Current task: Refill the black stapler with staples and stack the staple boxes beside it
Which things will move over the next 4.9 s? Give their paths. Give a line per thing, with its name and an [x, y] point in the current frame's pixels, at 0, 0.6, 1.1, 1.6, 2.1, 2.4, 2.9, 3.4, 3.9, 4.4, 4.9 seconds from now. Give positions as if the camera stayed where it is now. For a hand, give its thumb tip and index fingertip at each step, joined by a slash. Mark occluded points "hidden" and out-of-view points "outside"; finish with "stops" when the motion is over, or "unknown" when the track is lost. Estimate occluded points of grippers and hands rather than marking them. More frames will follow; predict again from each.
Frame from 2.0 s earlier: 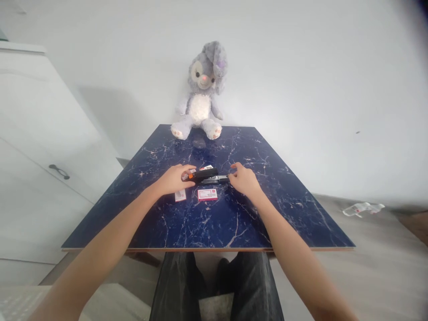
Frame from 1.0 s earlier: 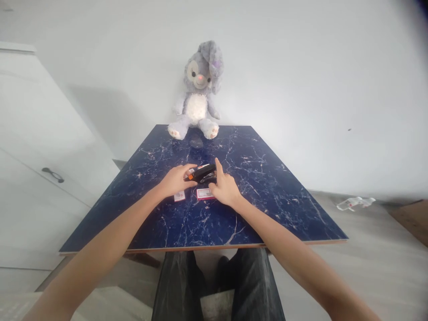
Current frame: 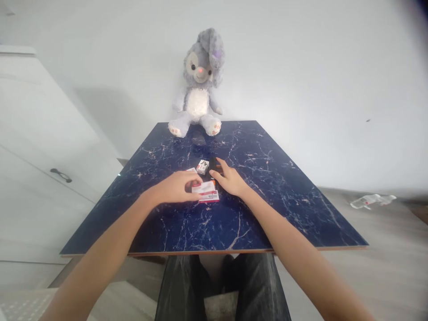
red and white staple box: [209, 197] [192, 191] [203, 191] [201, 187] [201, 189] [201, 189] [201, 189] [204, 189] [207, 190] [203, 189] [204, 187]
red and white staple box: [204, 187] [191, 186] [202, 186] [201, 182] [201, 184] [201, 184] [201, 184] [204, 185] [206, 186] [203, 185] [203, 184]
red and white staple box: [191, 170] [191, 170] [191, 170] [191, 170] [185, 172] [185, 181] [200, 181] [202, 180] stops
left hand: [200, 196]/[201, 187] [190, 193]/[194, 183] [203, 198]/[206, 179] [202, 197]/[205, 170] [187, 177]/[189, 170] [189, 194]/[198, 175] [203, 198]/[201, 181] [204, 195]/[207, 174] [208, 197]/[206, 164] [210, 195]/[208, 169] [209, 185]/[208, 170]

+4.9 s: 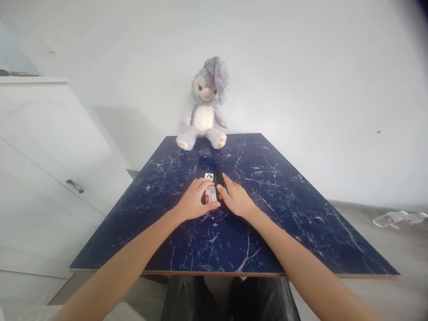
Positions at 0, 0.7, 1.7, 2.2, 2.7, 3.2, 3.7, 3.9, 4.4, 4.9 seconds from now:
black stapler with orange button: [219, 186] [220, 189] [220, 188] [220, 189] [219, 186] [217, 185] [219, 186] [218, 187] [219, 187] [225, 179]
left hand: [216, 200]/[215, 184] [207, 193]/[211, 179] [188, 180]/[193, 178] [180, 179]/[187, 181] [178, 177]/[188, 182] [177, 176]/[186, 183] [182, 178]/[188, 186] [184, 179]/[190, 186] [208, 216]/[201, 179] [218, 203]/[209, 174]
right hand: [218, 184]/[220, 173] [222, 183]/[220, 174] [224, 182]/[224, 188] [224, 182]/[227, 193] [224, 182]/[228, 193] [223, 180]/[227, 193] [222, 179]/[226, 192] [221, 179]/[225, 192] [223, 178]/[225, 192] [227, 181]/[227, 181]

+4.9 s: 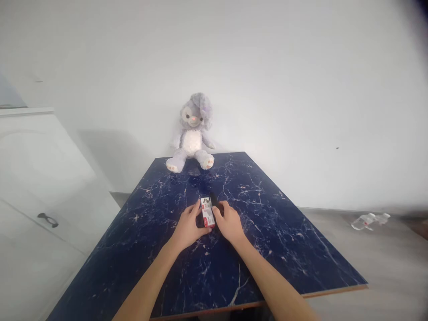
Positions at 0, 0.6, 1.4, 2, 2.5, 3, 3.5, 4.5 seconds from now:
black stapler with orange button: [215, 205] [263, 182] [264, 182] [263, 181] [261, 182] [266, 186] [266, 186] [222, 189]
red and white staple box: [209, 224] [255, 191] [258, 195] [258, 195] [258, 195] [258, 195] [258, 195] [215, 206]
red and white staple box: [209, 220] [255, 188] [258, 192] [258, 192] [258, 192] [258, 192] [258, 192] [215, 202]
red and white staple box: [208, 215] [255, 185] [255, 187] [255, 187] [255, 187] [255, 187] [255, 187] [213, 196]
white staple box with black print: [206, 202] [252, 180] [252, 180] [252, 180] [252, 180] [252, 180] [252, 180] [211, 190]
left hand: [210, 229]/[200, 200] [261, 199]/[247, 177] [211, 200]/[210, 188] [202, 198]/[202, 186] [198, 200]/[202, 187] [211, 209]/[209, 215] [212, 210]/[210, 216] [169, 194]/[169, 204]
right hand: [217, 207]/[217, 206] [264, 187]/[266, 182] [263, 187]/[271, 178] [258, 189]/[259, 182] [260, 188]/[265, 180] [214, 211]/[216, 214] [214, 205]/[217, 211] [220, 194]/[221, 190]

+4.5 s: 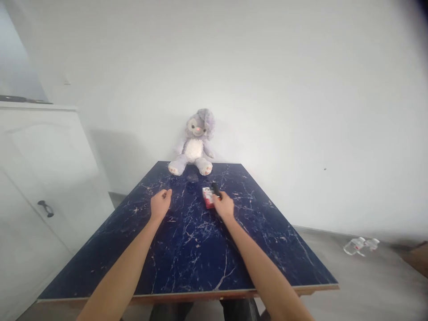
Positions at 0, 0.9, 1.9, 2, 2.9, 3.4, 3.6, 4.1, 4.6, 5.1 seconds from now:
black stapler with orange button: [216, 190] [168, 194] [172, 198] [171, 198] [178, 197] stops
red and white staple box: [209, 204] [159, 206] hidden hidden hidden hidden hidden hidden [160, 203] [160, 203]
red and white staple box: [209, 201] [159, 203] hidden hidden hidden hidden hidden hidden [160, 199] [160, 199]
red and white staple box: [208, 196] [160, 199] [160, 194] [160, 193] [161, 192] [161, 193] [161, 192] [160, 194] [151, 192] [153, 189]
white staple box with black print: [207, 191] [163, 192] stops
left hand: [168, 189]/[167, 198] [158, 192]/[160, 193] [163, 195]/[164, 192] [162, 194]/[163, 190] [165, 194]/[160, 189] [165, 194]/[160, 189] [165, 195]/[161, 189] [161, 195]/[157, 190] [152, 192]/[149, 188] [149, 193]/[151, 184]
right hand: [214, 194]/[216, 192] [171, 200]/[175, 191] [186, 200]/[185, 189] [181, 204]/[182, 188] [193, 197]/[189, 191] [198, 192]/[194, 190] [201, 192]/[197, 189] [195, 198]/[191, 197] stops

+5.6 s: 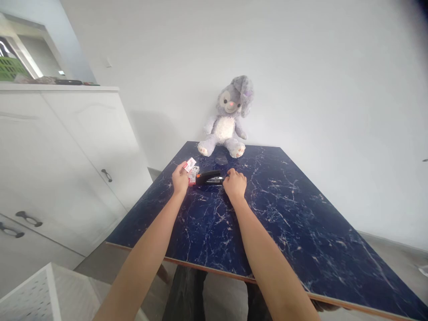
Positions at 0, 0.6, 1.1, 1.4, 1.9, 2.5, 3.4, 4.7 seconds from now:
red and white staple box: [189, 165] [198, 165] [205, 169] [208, 170] [209, 172] [209, 170] [212, 170] [214, 171]
left hand: [186, 167]/[187, 161] [191, 169]/[192, 164] [197, 170]/[198, 164] [201, 171]/[202, 167] [204, 170]/[205, 168] [204, 169]/[204, 168] [207, 172]/[206, 169] [214, 176]/[213, 170]
right hand: [231, 177]/[228, 174] [227, 174]/[227, 175] [220, 170]/[216, 167] [221, 170]/[220, 167] [220, 168]/[219, 167] [220, 168]/[219, 166] [222, 168]/[219, 166] [220, 172]/[218, 167]

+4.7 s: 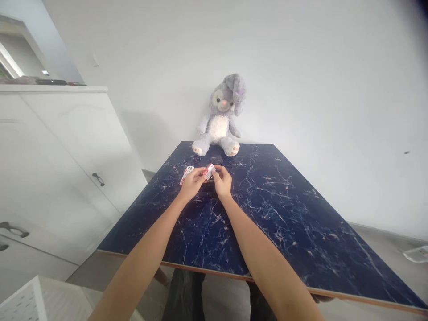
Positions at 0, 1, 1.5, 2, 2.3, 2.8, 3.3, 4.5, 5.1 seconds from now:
black stapler with orange button: [208, 180] [203, 178] [203, 178] [203, 176] [209, 173] [208, 175] [207, 173] [202, 171] [202, 171]
red and white staple box: [209, 171] [172, 181] [172, 181] [172, 181] [172, 181] [172, 181] [172, 181] [201, 188] [197, 184]
left hand: [208, 176]/[208, 170] [197, 185]/[198, 171] [196, 185]/[196, 173] [199, 186]/[196, 170] [205, 178]/[202, 170] [191, 175]/[189, 168] [195, 178]/[191, 162] [180, 177]/[180, 179] [181, 174]/[181, 170]
right hand: [215, 172]/[213, 167] [222, 180]/[226, 171] [217, 184]/[214, 170] [214, 184]/[212, 170] [217, 181]/[221, 167] [209, 182]/[218, 166] [206, 180]/[214, 169] [204, 188]/[199, 182] [201, 187]/[201, 179]

